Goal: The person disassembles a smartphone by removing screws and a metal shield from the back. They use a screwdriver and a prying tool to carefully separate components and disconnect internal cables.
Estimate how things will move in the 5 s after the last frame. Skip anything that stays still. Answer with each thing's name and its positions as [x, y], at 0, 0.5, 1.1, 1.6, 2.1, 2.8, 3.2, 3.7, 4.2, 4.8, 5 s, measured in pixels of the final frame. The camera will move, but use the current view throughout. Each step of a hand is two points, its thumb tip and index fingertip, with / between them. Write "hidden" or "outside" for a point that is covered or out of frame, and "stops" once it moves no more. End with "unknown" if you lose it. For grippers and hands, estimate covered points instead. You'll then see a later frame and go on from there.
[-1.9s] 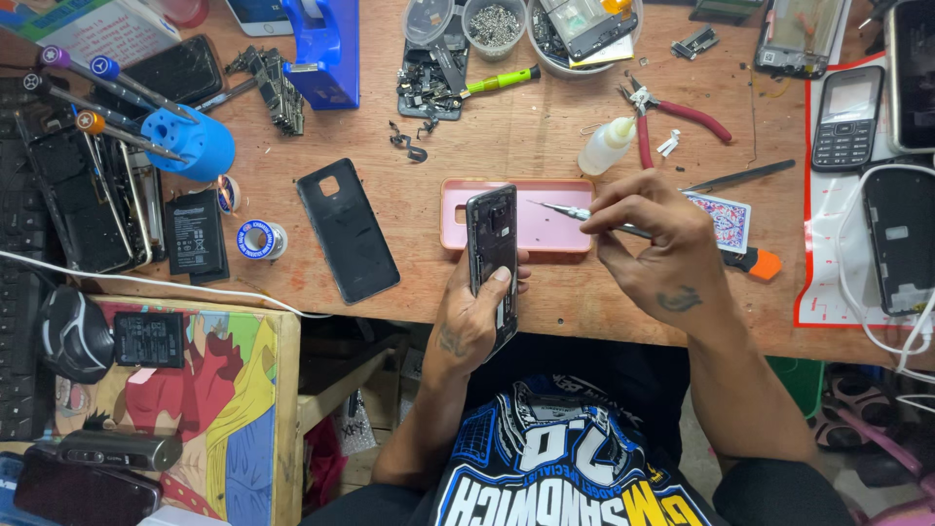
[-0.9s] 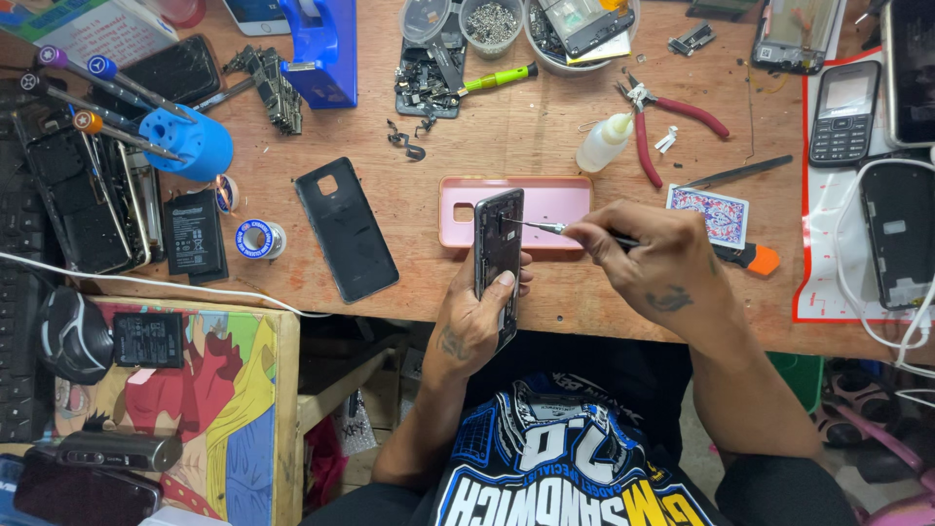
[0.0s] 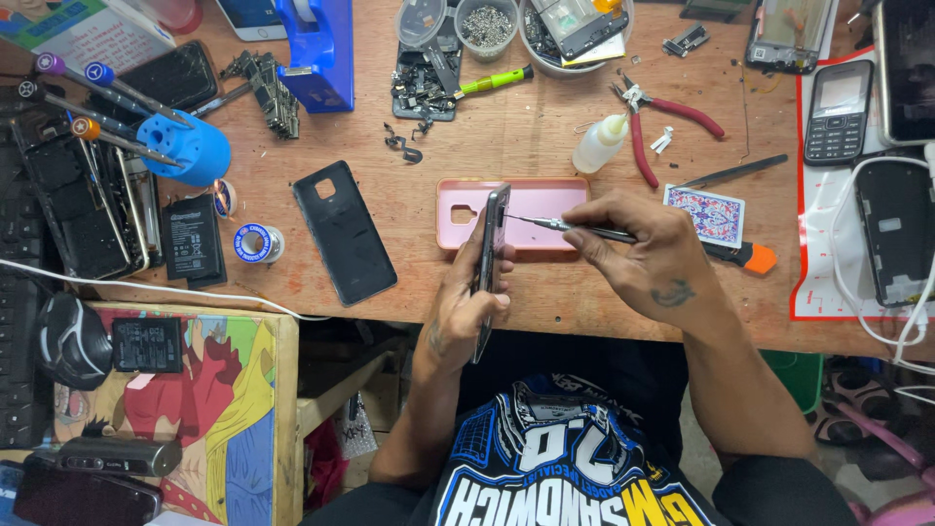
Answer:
black smartphone with exposed back: [488, 272] [509, 260] [496, 266] [485, 271] [487, 272] [489, 271] [492, 271] [491, 270] [492, 269] [500, 260] [498, 260]
silver precision screwdriver with red cap: [579, 228] [599, 231] [575, 225] [575, 237] [561, 231] [571, 227] [572, 223] [574, 221] [577, 220] [570, 215] [562, 218]
left hand: [496, 305]/[490, 208] [537, 289]/[503, 199] [522, 288]/[491, 201] [468, 281]/[511, 231] [478, 288]/[509, 228] [487, 292]/[508, 225] [490, 289]/[503, 218] [493, 287]/[494, 214] [494, 285]/[492, 208] [524, 286]/[487, 200] [523, 286]/[488, 200]
right hand: [572, 240]/[570, 219] [596, 246]/[603, 225] [574, 243]/[577, 219] [566, 239]/[577, 229] [552, 233]/[564, 224] [563, 229]/[573, 219] [566, 222]/[574, 211] [564, 242]/[585, 158] [577, 241]/[590, 174] [569, 229]/[575, 211] [564, 232]/[567, 215]

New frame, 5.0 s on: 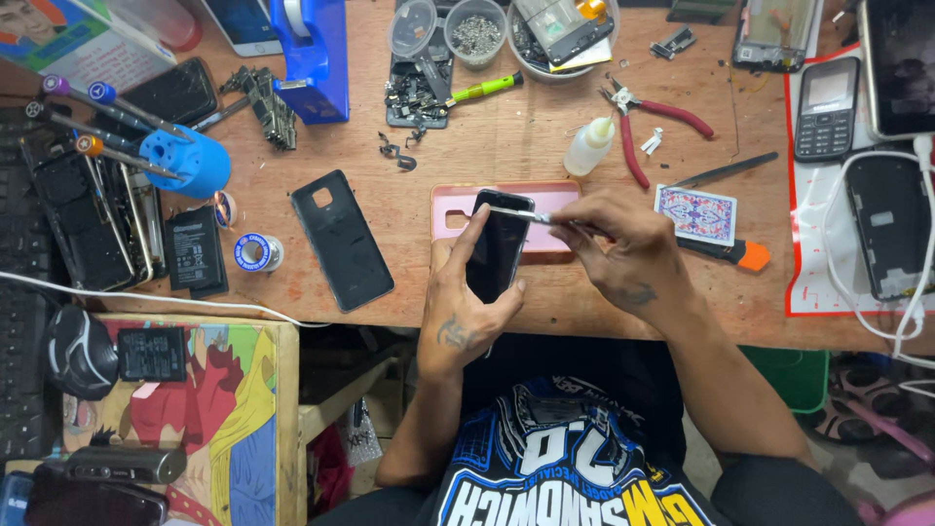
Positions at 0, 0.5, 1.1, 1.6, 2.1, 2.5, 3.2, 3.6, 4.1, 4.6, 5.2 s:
black smartphone with exposed back: [494, 263] [482, 274] [494, 278] [487, 277] [489, 274] [491, 268] [488, 264] [492, 277] [503, 281] [490, 280] [487, 279]
silver precision screwdriver with red cap: [555, 221] [577, 225] [553, 233] [564, 231] [571, 227] [585, 225] [556, 221] [592, 222] [579, 226] [581, 221] [584, 219]
left hand: [519, 289]/[482, 205] [467, 286]/[503, 231] [477, 291]/[521, 238] [495, 295]/[492, 221] [498, 290]/[490, 216] [501, 289]/[488, 212] [515, 286]/[476, 203] [477, 288]/[518, 240] [487, 295]/[526, 243] [498, 300]/[500, 229] [497, 297]/[493, 224]
right hand: [557, 234]/[560, 217] [571, 230]/[580, 217] [546, 236]/[559, 225] [551, 245]/[558, 221] [587, 223]/[573, 186] [589, 245]/[585, 236] [557, 235]/[559, 219] [585, 228]/[596, 220] [573, 227]/[584, 223] [582, 235]/[598, 191] [582, 238]/[598, 177]

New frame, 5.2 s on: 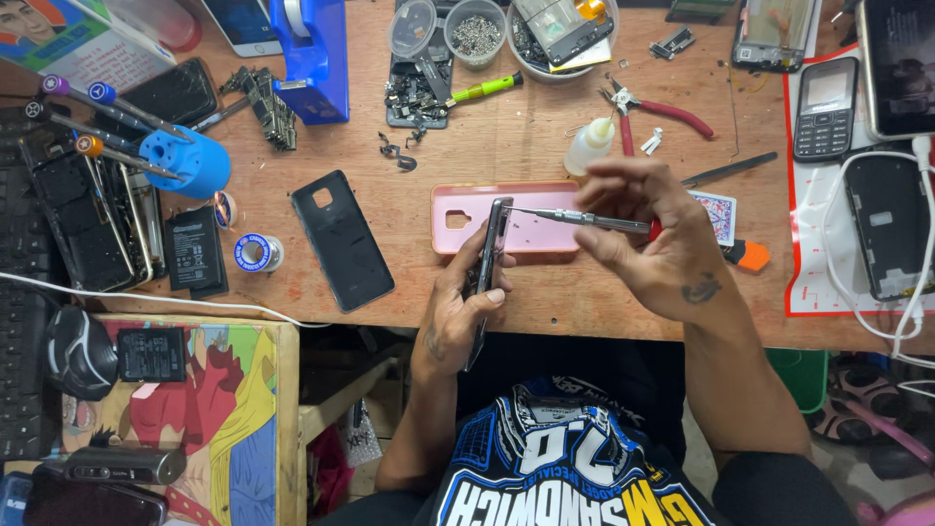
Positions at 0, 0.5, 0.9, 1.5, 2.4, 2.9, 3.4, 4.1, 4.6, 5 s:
black smartphone with exposed back: [486, 279] [471, 271] [499, 247] [492, 274] [487, 278] [483, 277] [484, 280] [495, 285] [466, 277] [473, 281]
silver precision screwdriver with red cap: [584, 219] [600, 233] [605, 242] [591, 224] [578, 226] [589, 224] [560, 208] [534, 226] [554, 204] [561, 228]
left hand: [497, 297]/[492, 224] [487, 284]/[462, 204] [510, 265]/[508, 195] [466, 293]/[532, 245] [484, 297]/[504, 227] [480, 296]/[499, 230] [463, 295]/[515, 247] [490, 305]/[513, 237] [455, 288]/[486, 235] [457, 296]/[496, 237]
right hand: [582, 238]/[597, 177] [593, 242]/[588, 222] [596, 249]/[594, 232] [583, 230]/[592, 214] [575, 235]/[588, 171] [594, 245]/[588, 233] [558, 222]/[556, 203] [525, 236]/[537, 228] [551, 213]/[557, 209] [555, 235]/[565, 217]

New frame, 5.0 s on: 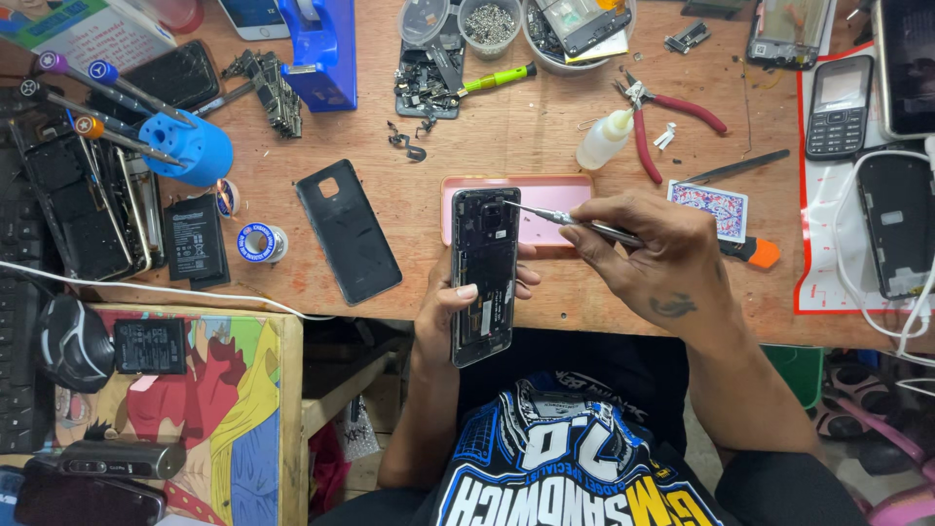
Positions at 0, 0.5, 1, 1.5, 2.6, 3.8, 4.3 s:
silver precision screwdriver with red cap: [576, 222] [578, 225] [579, 223] [600, 216] [594, 214] [585, 212] [578, 212]
left hand: [468, 290]/[506, 231] [471, 292]/[508, 234] [476, 295]/[504, 229] [502, 307]/[490, 212] [482, 282]/[506, 225] [497, 291]/[502, 215] [494, 289]/[497, 216]
right hand: [569, 229]/[580, 211] [570, 231]/[580, 218] [571, 235]/[579, 216] [597, 232]/[598, 213] [581, 221]/[596, 209] [578, 223]/[583, 192] [589, 215]/[582, 178]

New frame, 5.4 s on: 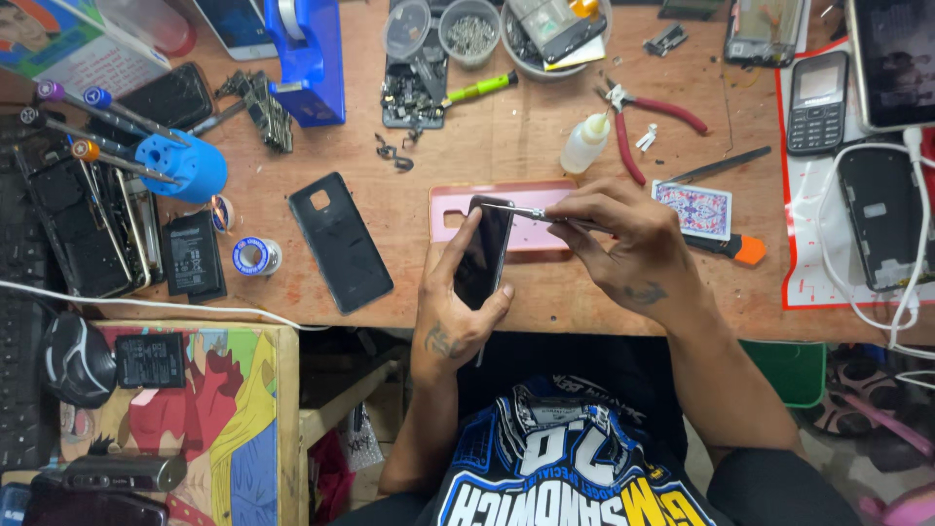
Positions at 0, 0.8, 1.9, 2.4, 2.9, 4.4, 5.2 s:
black smartphone with exposed back: [482, 269] [466, 283] [471, 287] [470, 287] [491, 274] [489, 288] [482, 286]
silver precision screwdriver with red cap: [549, 216] [570, 219] [568, 219] [574, 222] [552, 228] [540, 217] [555, 205]
left hand: [508, 292]/[476, 208] [444, 297]/[494, 246] [465, 306]/[488, 236] [465, 305]/[483, 232] [514, 303]/[490, 215] [488, 302]/[509, 239] [479, 296]/[495, 234]
right hand: [554, 231]/[556, 210] [565, 227]/[570, 215] [563, 229]/[570, 177] [582, 240]/[570, 229] [559, 242]/[559, 221] [518, 217]/[525, 209] [534, 215]/[544, 205]

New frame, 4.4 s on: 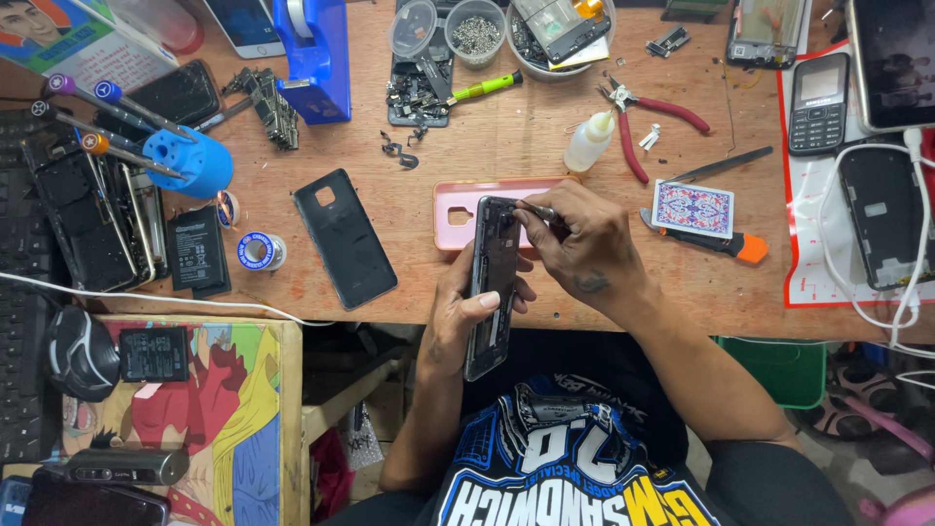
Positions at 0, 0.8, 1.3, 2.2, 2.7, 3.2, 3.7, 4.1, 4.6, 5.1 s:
black smartphone with exposed back: [492, 285] [485, 283] [497, 264] [483, 273] [490, 279] [492, 280] [487, 276] [469, 269] [487, 278] [500, 285]
silver precision screwdriver with red cap: [544, 215] [559, 203] [549, 216] [560, 197] [537, 206] [522, 214] [534, 213] [542, 199] [550, 274] [556, 282]
left hand: [492, 298]/[513, 236] [483, 293]/[499, 232] [523, 292]/[486, 207] [490, 286]/[498, 223] [489, 295]/[505, 223] [495, 300]/[512, 231] [485, 286]/[504, 233] [447, 283]/[498, 228] [459, 302]/[508, 239] [481, 306]/[517, 269]
right hand: [522, 214]/[529, 207] [538, 213]/[547, 203] [564, 229]/[560, 212] [545, 212]/[551, 203] [520, 207]/[522, 199] [515, 221]/[525, 202] [524, 218]/[532, 204] [546, 214]/[549, 207] [515, 307]/[511, 230] [540, 271]/[523, 247]

